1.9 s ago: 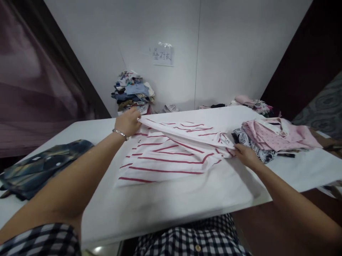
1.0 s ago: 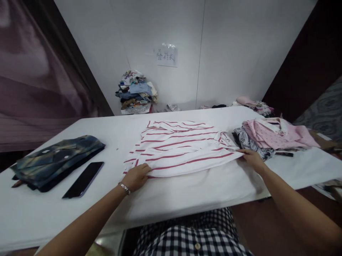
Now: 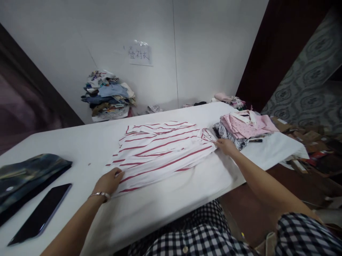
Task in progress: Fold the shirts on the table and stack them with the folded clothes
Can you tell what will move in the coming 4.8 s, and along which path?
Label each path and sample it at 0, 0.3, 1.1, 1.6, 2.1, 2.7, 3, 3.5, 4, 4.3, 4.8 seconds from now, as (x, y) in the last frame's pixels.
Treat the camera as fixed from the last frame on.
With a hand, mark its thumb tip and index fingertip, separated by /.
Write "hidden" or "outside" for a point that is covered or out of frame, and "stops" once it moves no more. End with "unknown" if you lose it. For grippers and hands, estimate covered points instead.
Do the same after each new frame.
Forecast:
white shirt with red stripes: (160, 151) (161, 151) (159, 149) (164, 154) (164, 153) (165, 151) (168, 151) (166, 152) (163, 152) (160, 153) (160, 152)
left hand: (123, 172)/(121, 175) (124, 169)/(123, 167) (137, 177)/(138, 178) (135, 182)/(137, 181) (138, 175)/(138, 175) (124, 188)/(124, 190) (128, 167)/(130, 162) (127, 159)/(124, 160) (127, 159)/(124, 163) (118, 146)/(114, 149) (113, 127)/(114, 124)
right hand: (214, 142)/(217, 146) (215, 140)/(217, 141) (214, 146)/(215, 149) (222, 150)/(221, 149) (199, 157)/(197, 158) (205, 162)/(202, 161) (200, 152)/(199, 152) (201, 152)/(202, 152) (199, 144)/(203, 148) (198, 139)/(205, 142) (199, 137)/(206, 141)

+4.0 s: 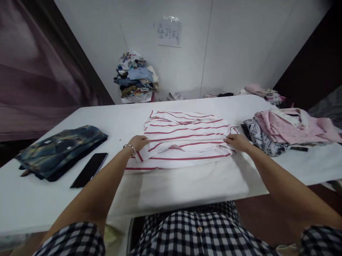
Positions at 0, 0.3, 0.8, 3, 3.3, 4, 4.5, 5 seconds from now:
white shirt with red stripes: (184, 140) (182, 141) (183, 140) (192, 140) (189, 140) (178, 140) (180, 142) (181, 142)
left hand: (150, 140)/(148, 143) (145, 128)/(141, 130) (143, 108)/(144, 106) (161, 147)/(163, 141) (153, 142)/(152, 144) (158, 138)/(170, 144) (173, 152)/(172, 150) (144, 137)/(144, 134)
right hand: (223, 139)/(227, 144) (225, 133)/(232, 139) (226, 131)/(233, 137) unknown

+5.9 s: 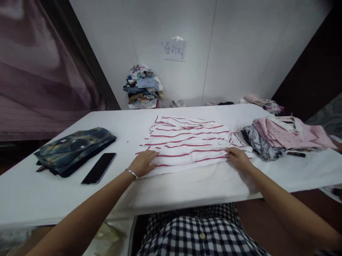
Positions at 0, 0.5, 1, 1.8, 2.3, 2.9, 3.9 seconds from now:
left hand: (156, 163)/(159, 157) (158, 168)/(158, 164) (156, 162)/(157, 165) (145, 143)/(144, 143) (136, 142)/(135, 143) (162, 136)/(157, 132) (162, 136)/(157, 132)
right hand: (229, 155)/(225, 152) (234, 156)/(229, 152) (246, 156)/(239, 153) (202, 156)/(199, 147) (202, 159)/(200, 149) (203, 142)/(201, 138) (181, 121)/(179, 122)

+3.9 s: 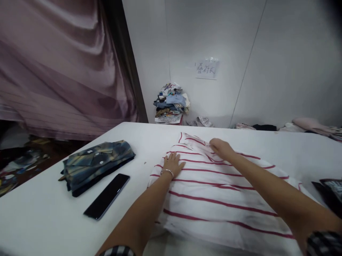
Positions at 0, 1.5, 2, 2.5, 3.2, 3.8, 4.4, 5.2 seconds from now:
white shirt with red stripes: (219, 186) (229, 207) (230, 194) (230, 205) (230, 214) (228, 228) (219, 203) (222, 203)
left hand: (184, 162)/(179, 155) (195, 161)/(193, 159) (186, 153)/(190, 151) (183, 167)/(186, 169) (178, 188)/(181, 190) (240, 214)/(228, 178) (221, 242)/(218, 218) (225, 240)/(222, 219)
right hand: (211, 147)/(208, 147) (237, 185)/(242, 197) (287, 165)/(297, 172) outside outside (277, 197)/(249, 171) (278, 192)/(261, 179) (287, 202)/(281, 200)

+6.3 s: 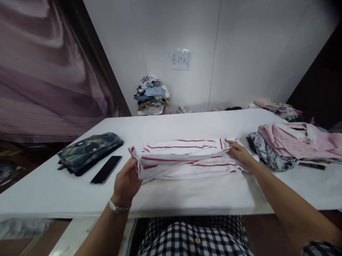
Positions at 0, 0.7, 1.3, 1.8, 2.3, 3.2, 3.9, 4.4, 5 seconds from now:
white shirt with red stripes: (190, 158) (191, 156) (189, 157) (188, 159) (190, 159) (196, 160) (201, 159) stops
left hand: (137, 158)/(142, 149) (145, 146)/(143, 144) (147, 151)/(144, 148) (163, 151)/(160, 145) (163, 151)/(158, 145) (148, 149)/(145, 147) (145, 152)/(143, 154) (138, 181)/(134, 184) (137, 178)/(135, 181)
right hand: (228, 148)/(227, 149) (224, 136)/(225, 141) (218, 138)/(220, 139) (202, 148)/(202, 142) (214, 146)/(216, 141) (188, 161)/(190, 152) (170, 162)/(173, 154) (171, 161)/(173, 153) (170, 183)/(167, 170)

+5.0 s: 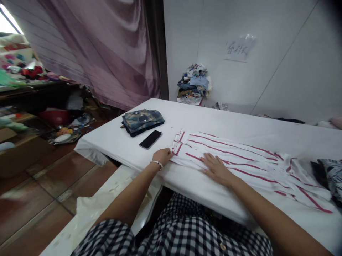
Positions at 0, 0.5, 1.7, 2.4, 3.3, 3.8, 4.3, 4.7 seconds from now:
white shirt with red stripes: (240, 161) (237, 161) (250, 165) (249, 165) (245, 163) (242, 162) stops
left hand: (173, 154)/(170, 156) (180, 144)/(173, 144) (203, 149)/(202, 144) (204, 145)/(201, 150) (207, 135)/(206, 135) (203, 135)/(203, 135) (202, 137)/(200, 142) (202, 145)/(198, 145)
right hand: (202, 171)/(200, 159) (198, 153)/(202, 144) (223, 150)/(227, 147) (217, 151)/(218, 141) (204, 150)/(208, 142) (193, 168)/(196, 154) (193, 167)/(195, 153) (212, 146)/(213, 140)

